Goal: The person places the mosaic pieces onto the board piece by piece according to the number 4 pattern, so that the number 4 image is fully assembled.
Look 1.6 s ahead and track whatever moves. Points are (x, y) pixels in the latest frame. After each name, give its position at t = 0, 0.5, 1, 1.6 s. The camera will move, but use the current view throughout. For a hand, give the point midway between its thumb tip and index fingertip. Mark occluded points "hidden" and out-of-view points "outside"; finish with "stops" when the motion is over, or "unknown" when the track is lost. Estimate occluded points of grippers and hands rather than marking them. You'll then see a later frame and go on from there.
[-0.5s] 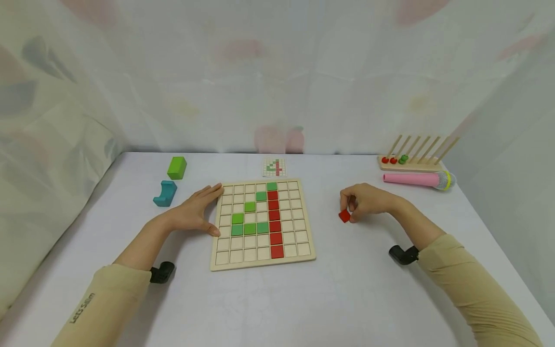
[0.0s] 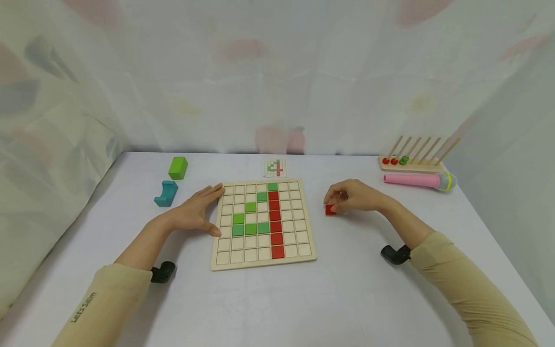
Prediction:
red square mosaic tile: (330, 209) (303, 213) (289, 222) (288, 225)
right hand: (326, 208) (297, 212) (281, 221) (281, 225)

